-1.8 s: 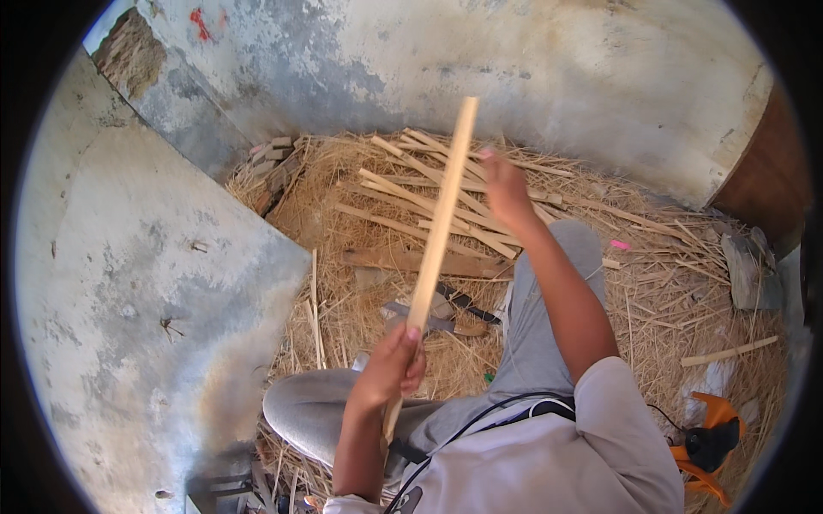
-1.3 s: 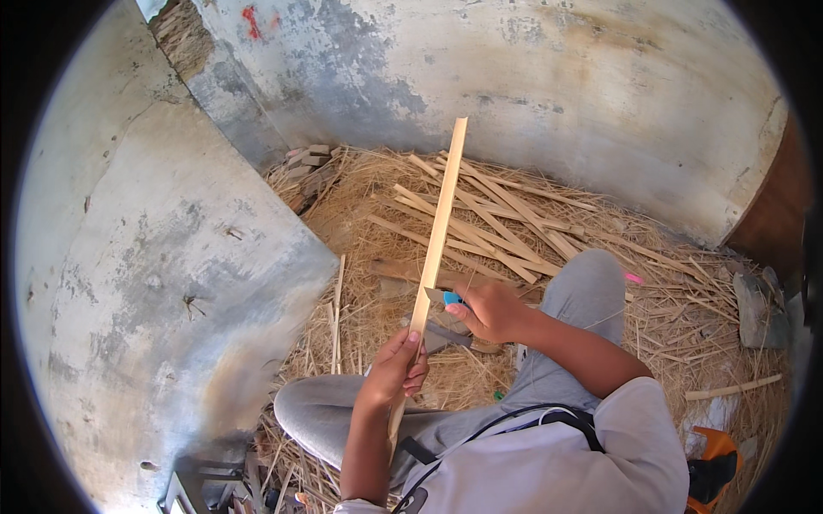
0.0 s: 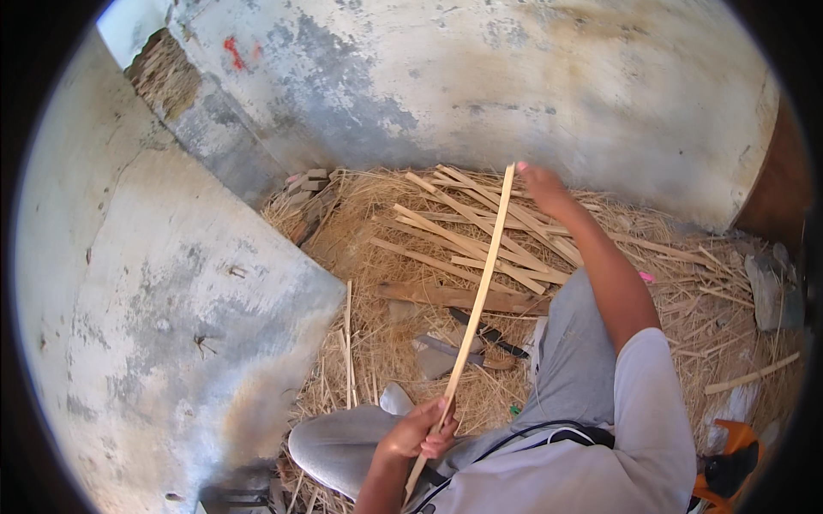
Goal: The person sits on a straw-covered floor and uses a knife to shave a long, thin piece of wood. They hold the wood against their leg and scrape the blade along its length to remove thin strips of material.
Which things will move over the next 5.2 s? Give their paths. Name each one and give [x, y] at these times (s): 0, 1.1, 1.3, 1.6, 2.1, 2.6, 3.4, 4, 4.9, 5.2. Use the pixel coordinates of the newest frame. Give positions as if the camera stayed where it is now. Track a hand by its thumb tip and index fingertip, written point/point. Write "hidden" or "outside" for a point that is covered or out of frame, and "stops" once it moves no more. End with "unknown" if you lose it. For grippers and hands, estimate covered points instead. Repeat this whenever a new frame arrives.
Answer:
long thin bamboo strip: [475, 321] [426, 344] [431, 342] [440, 337] [416, 341] [438, 346] [427, 337] [447, 332] [402, 328] [426, 324]
blue utility knife: [522, 168] [449, 234] [457, 216] [508, 168] [427, 297] [452, 240] [441, 273] [481, 195] [420, 253] [504, 165]
left hand: [434, 393]/[441, 413] [424, 374]/[435, 386] [432, 381]/[441, 394] [433, 391]/[444, 407] [436, 387]/[425, 398] [453, 405]/[440, 407] [444, 401]/[436, 406] [443, 390]/[444, 394] [404, 364]/[416, 371] [422, 373]/[431, 379]
right hand: [511, 166]/[519, 185] [443, 249]/[464, 260] [458, 219]/[478, 232] [503, 169]/[510, 190] [428, 308]/[435, 297] [448, 254]/[469, 262] [447, 279]/[457, 279] [480, 199]/[490, 216] [433, 264]/[439, 257] [495, 176]/[498, 193]

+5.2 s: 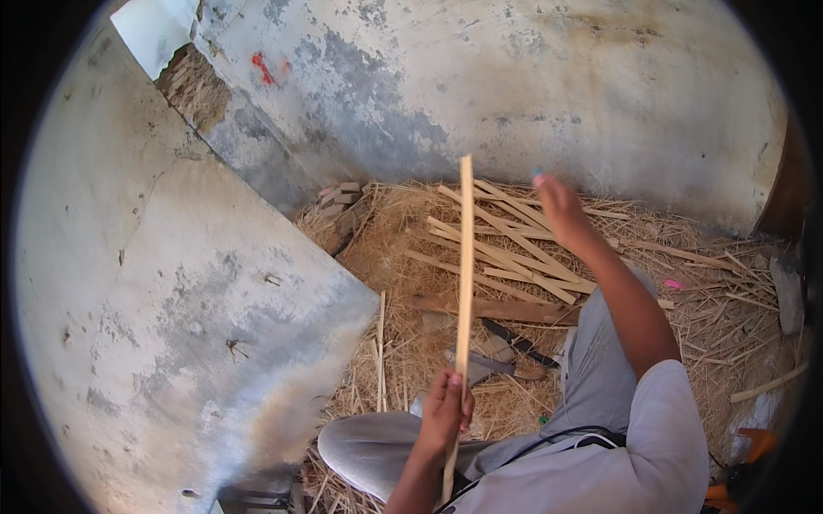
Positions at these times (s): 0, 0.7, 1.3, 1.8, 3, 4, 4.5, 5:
long thin bamboo strip: [463, 329] [438, 333] [438, 339] [450, 338] [453, 347] [467, 340] [479, 336] [470, 342]
blue utility knife: [540, 175] [452, 294] [475, 263] [476, 257] [476, 259] [493, 212] [514, 187] [535, 196]
left hand: [457, 377]/[465, 384] [437, 363]/[448, 368] [434, 377]/[445, 383] [446, 382]/[455, 387] [450, 384]/[451, 388] [459, 386]/[466, 394] [463, 386]/[473, 397] [465, 406]/[469, 411]
right hand: [531, 185]/[534, 202] [459, 305]/[474, 293] [476, 270]/[492, 263] [477, 267]/[491, 261] [479, 272]/[495, 277] [492, 218]/[506, 226] [514, 195]/[524, 200] [529, 202]/[540, 212]

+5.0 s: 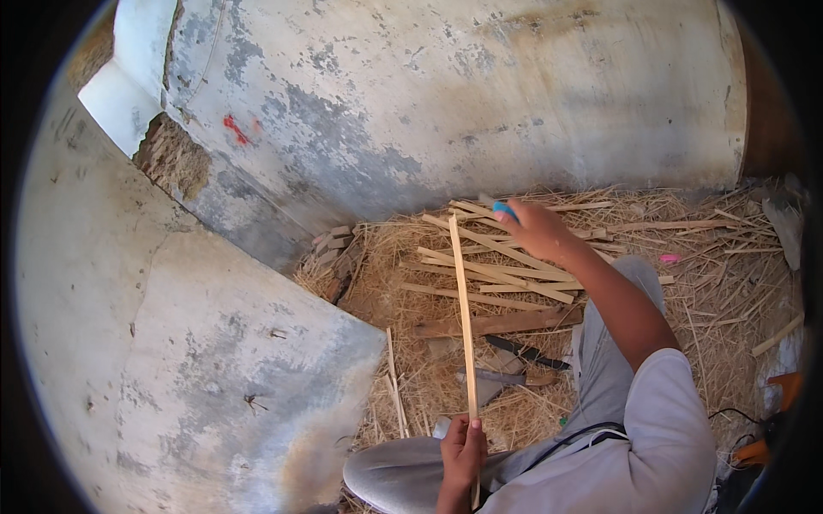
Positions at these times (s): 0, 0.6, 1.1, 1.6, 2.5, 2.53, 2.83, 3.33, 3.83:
long thin bamboo strip: [469, 360] [477, 363] [464, 380] [438, 375] [336, 369] [324, 371] [305, 358] [327, 402] [343, 415]
blue utility knife: [503, 208] [484, 229] [537, 165] [493, 256] [571, 305] stops
wooden-handled steel knife: [512, 378] [512, 378] [512, 378] [512, 378] [512, 378] [504, 379] [509, 376] [519, 376] [528, 377]
left hand: [475, 421]/[480, 426] [483, 426]/[483, 426] [475, 443]/[479, 445] [448, 424]/[454, 424] [358, 346]/[372, 338] [352, 350]/[367, 341] [326, 352]/[355, 339] [307, 360]/[341, 345] [341, 369]/[349, 356]
right hand: [499, 215]/[514, 221] [485, 235]/[494, 233] [530, 164]/[536, 172] [497, 274]/[508, 273] [542, 367]/[545, 362] [539, 376]/[542, 372] [536, 386]/[538, 378] [546, 395]/[546, 389] [559, 369]/[559, 365]

